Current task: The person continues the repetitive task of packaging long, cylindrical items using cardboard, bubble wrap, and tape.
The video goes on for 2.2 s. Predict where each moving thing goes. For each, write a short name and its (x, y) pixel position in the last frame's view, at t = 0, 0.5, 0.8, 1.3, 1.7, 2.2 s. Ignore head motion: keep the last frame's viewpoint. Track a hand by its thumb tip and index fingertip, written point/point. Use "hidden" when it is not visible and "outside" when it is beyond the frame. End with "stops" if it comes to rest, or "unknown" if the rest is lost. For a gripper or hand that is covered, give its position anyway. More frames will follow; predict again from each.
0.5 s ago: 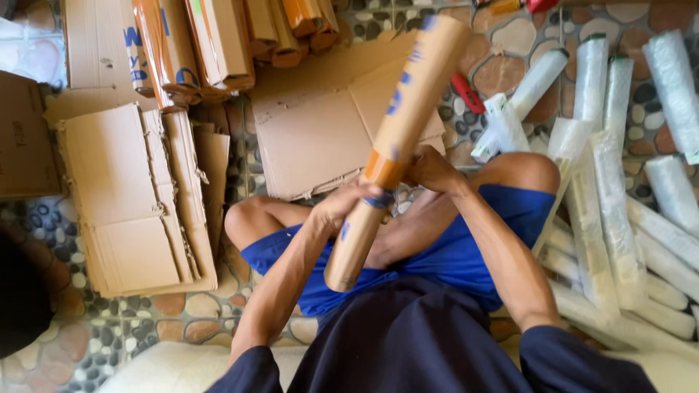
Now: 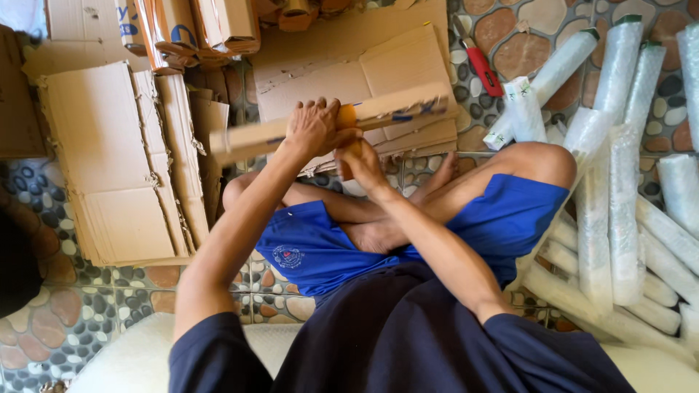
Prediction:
long cardboard-wrapped package: (333, 121) (324, 136) (327, 138) (344, 118) (339, 103) (281, 141)
orange tape roll: hidden (404, 144) (433, 126) (452, 106) (415, 106) (408, 147)
left hand: (363, 140)/(343, 116) (342, 135)/(331, 130) (342, 130)/(332, 125) (423, 124)/(423, 87) (317, 101)/(312, 43) (171, 159)/(187, 129)
right hand: (334, 152)/(340, 154) (394, 158)/(400, 146) (412, 128)/(438, 129) (439, 112)/(449, 114) (391, 86)/(422, 113) (388, 163)/(418, 156)

